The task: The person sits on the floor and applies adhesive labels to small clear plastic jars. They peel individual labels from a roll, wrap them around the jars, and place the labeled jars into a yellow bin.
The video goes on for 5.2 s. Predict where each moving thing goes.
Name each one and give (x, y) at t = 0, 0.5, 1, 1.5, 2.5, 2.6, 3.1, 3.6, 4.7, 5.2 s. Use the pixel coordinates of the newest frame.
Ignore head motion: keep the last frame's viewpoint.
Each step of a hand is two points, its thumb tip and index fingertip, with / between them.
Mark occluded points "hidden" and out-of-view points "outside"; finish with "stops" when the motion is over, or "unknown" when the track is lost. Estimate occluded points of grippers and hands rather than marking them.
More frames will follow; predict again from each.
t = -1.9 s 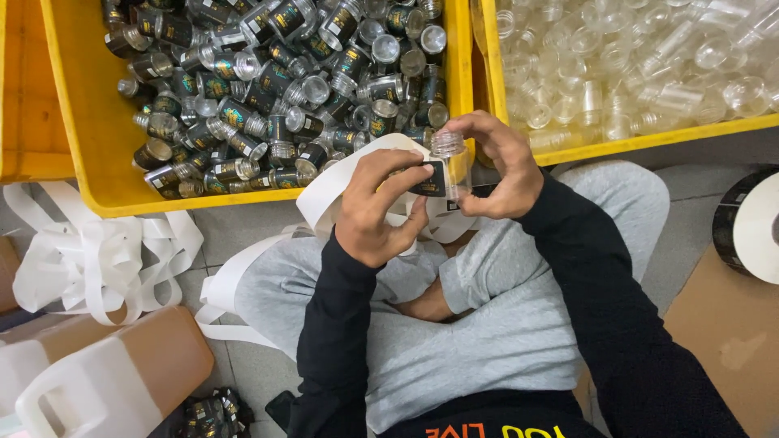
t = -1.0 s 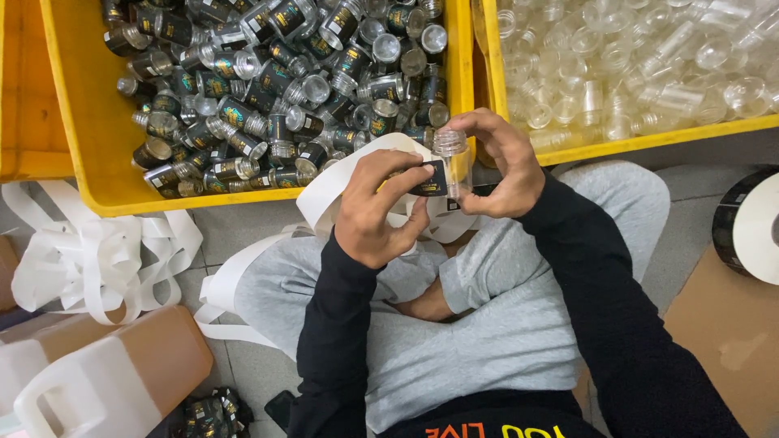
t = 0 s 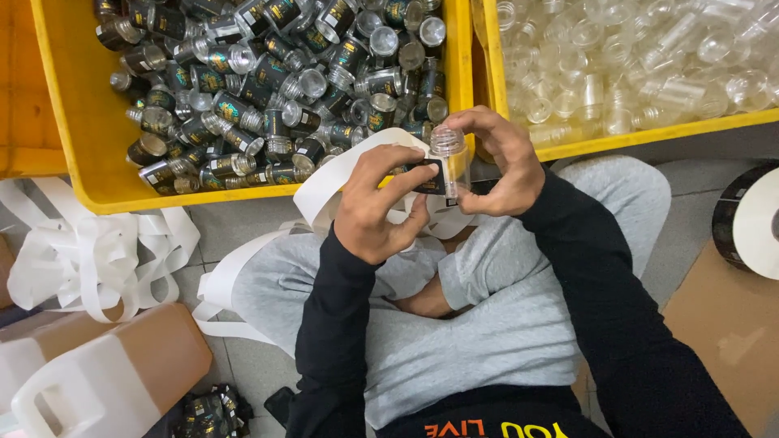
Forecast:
clear plastic jar with black label: (449, 164) (448, 164) (442, 168) (438, 175) (424, 183) (423, 182) (423, 186) (422, 189) (427, 193) (429, 195)
left hand: (421, 191)/(437, 167) (432, 202)/(444, 165) (448, 213)/(454, 193) (454, 202)/(427, 140) (428, 180)/(417, 147) (445, 199)/(422, 147) (440, 201)/(424, 150) (449, 221)/(425, 152) (457, 229)/(431, 155) (434, 200)/(423, 155)
right hand: (452, 195)/(451, 126) (449, 196)/(447, 125) (448, 197)/(445, 127) (448, 211)/(440, 136) (425, 204)/(430, 153) (420, 199)/(430, 155) (422, 207)/(431, 167) (423, 204)/(432, 165) (429, 215)/(433, 169) (429, 221)/(432, 172)

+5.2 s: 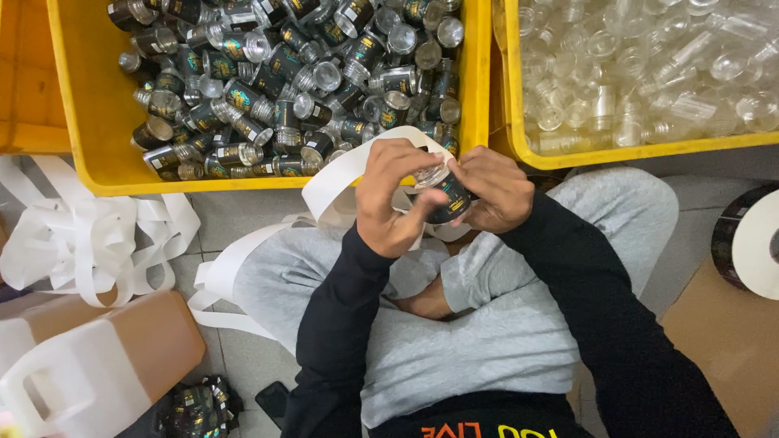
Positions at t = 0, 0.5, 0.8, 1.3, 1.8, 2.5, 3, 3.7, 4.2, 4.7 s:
left hand: (450, 198)/(442, 153) (453, 206)/(438, 149) (435, 186)/(437, 148) (440, 194)/(443, 150) (460, 228)/(445, 154) (451, 213)/(445, 158) (466, 237)/(451, 161) (469, 240)/(459, 164) (453, 216)/(455, 173) (460, 234)/(453, 157)
right hand: (440, 219)/(446, 170) (444, 221)/(444, 169) (447, 220)/(445, 168) (448, 223)/(440, 181) (449, 224)/(442, 182) (448, 227)/(444, 188) (451, 224)/(440, 190) (462, 215)/(444, 193) (444, 217)/(444, 173) (446, 220)/(450, 186)

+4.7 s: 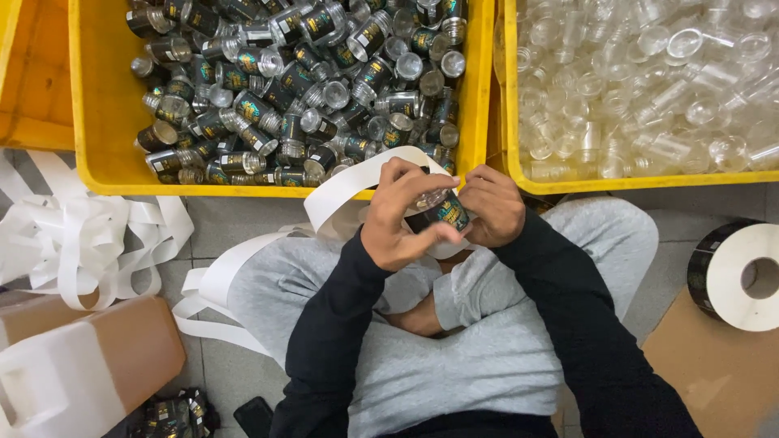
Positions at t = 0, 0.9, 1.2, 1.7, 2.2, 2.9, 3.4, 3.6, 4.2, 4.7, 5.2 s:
clear plastic jar with black label: (438, 211) (444, 210) (446, 211) (452, 213) (454, 213) (439, 214) (431, 202) (433, 202) (420, 191) (429, 194) (439, 195)
left hand: (464, 247)/(459, 175) (455, 226)/(457, 175) (463, 236)/(463, 178) (446, 218)/(459, 179) (458, 227)/(463, 178) (458, 230)/(444, 201) (456, 219)/(422, 211) (452, 219)/(419, 216) (446, 209)/(409, 187) (432, 219)/(420, 186) (429, 216)/(429, 201)
right hand: (448, 235)/(451, 204) (458, 240)/(452, 208) (459, 237)/(445, 202) (474, 229)/(435, 216) (477, 226)/(437, 222) (445, 233)/(440, 222) (442, 212)/(441, 203) (449, 204)/(442, 198) (436, 202)/(447, 222) (455, 193)/(477, 176) (464, 185)/(485, 171)

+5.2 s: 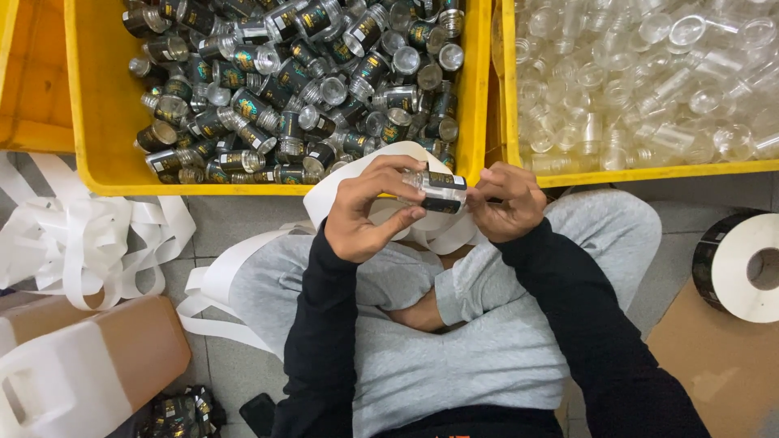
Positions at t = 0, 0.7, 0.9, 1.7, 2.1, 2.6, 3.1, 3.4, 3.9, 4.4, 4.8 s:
clear plastic jar with black label: (437, 192) (400, 207) (331, 96) (391, 129) stops
white label backing strip: (331, 187) (331, 187) (331, 187) (419, 189) (349, 170) (364, 187) (416, 219) (424, 221) (442, 229) (502, 249) (488, 264)
black adhesive label: hidden hidden hidden hidden hidden hidden hidden (469, 215) (472, 220) (488, 256) (463, 261)
left hand: (426, 213)/(426, 199) (402, 201)/(396, 174) (303, 137)/(294, 116) (424, 178)/(426, 178) (360, 182)/(314, 161) (447, 206)/(444, 190) (471, 224)/(468, 221) (435, 205)/(439, 204) (436, 221)/(440, 216) (464, 273)/(468, 264) (432, 279)/(430, 271)
right hand: (462, 182)/(484, 168) (458, 179)/(479, 165) (466, 174)/(486, 158) (505, 144)/(504, 133) (487, 151)/(487, 149) (486, 151)/(485, 147) (473, 156)/(472, 154) (485, 164)/(469, 163) (509, 222)/(518, 199) (561, 197)/(570, 202) (571, 246)/(579, 232)

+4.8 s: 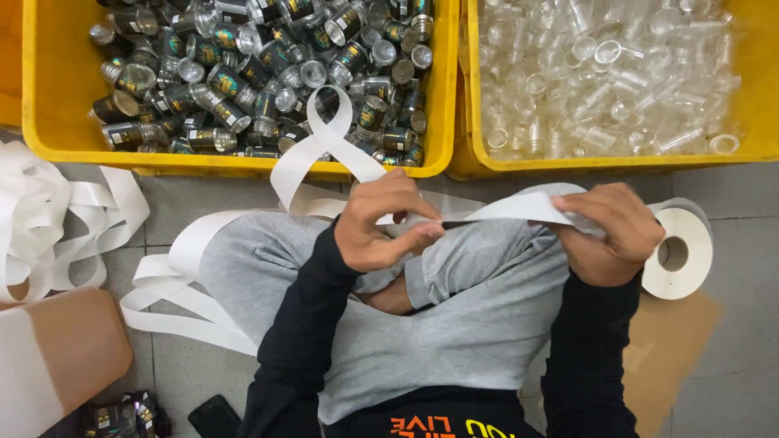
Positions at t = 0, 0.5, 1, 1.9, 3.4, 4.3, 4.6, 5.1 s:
white label backing strip: (493, 212) (394, 193) (415, 195) (515, 188) (428, 199) (337, 185) (337, 170) (433, 183)
black adhesive label: (460, 224) (451, 206) (476, 215) hidden (489, 229) (382, 187) (383, 187) (414, 153)
left hand: (438, 233)/(436, 225) (390, 193)/(398, 169) (418, 215)/(419, 179) (405, 199)/(413, 193) (406, 207)/(420, 164) (333, 184)/(312, 146) (335, 159)/(314, 127) (436, 204)/(429, 181)
right hand: (548, 216)/(558, 198) (510, 226)/(511, 217) (538, 245)/(538, 217) (658, 219)/(668, 200) (685, 305)/(753, 291) (458, 233)/(461, 174) (427, 212)/(423, 203) (435, 203)/(437, 195)

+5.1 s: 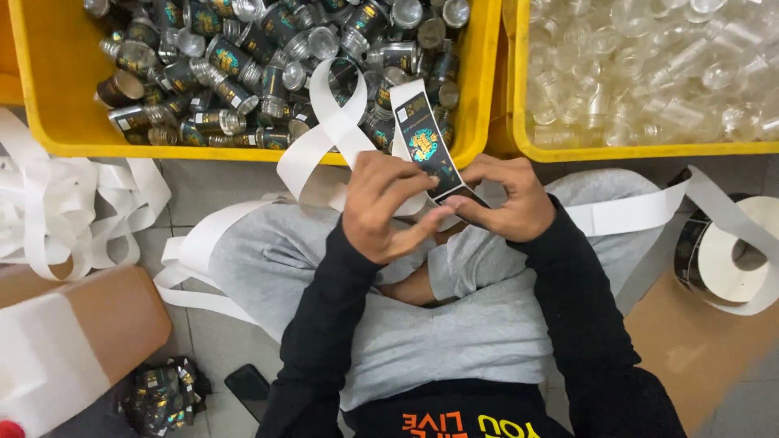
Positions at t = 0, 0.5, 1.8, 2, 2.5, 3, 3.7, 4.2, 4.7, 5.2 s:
white label backing strip: (444, 185) (458, 197) (386, 212) (448, 200) stops
black adhesive label: (425, 145) (453, 165) (258, 181) (313, 196) (432, 206) (437, 206) (383, 187) (383, 187) (408, 192) (411, 195)
clear plastic jar: hidden hidden hidden hidden hidden hidden hidden (550, 95) (514, 116) (469, 154)
left hand: (447, 209)/(439, 182) (455, 210)/(456, 202) (189, 199)/(204, 218) (264, 198)/(271, 206) (416, 190)/(418, 203) (451, 231)/(447, 173) (382, 209)/(356, 140) (385, 209)/(358, 140) (418, 221)/(393, 150) (435, 211)/(416, 169)
right hand: (448, 203)/(451, 192) (450, 215)/(465, 212) (445, 213)/(441, 196) (447, 210)/(452, 165) (440, 217)/(453, 181) (436, 231)/(439, 189) (540, 128)/(554, 72) (539, 120)/(552, 62) (542, 138)/(530, 60) (478, 200)/(465, 113)

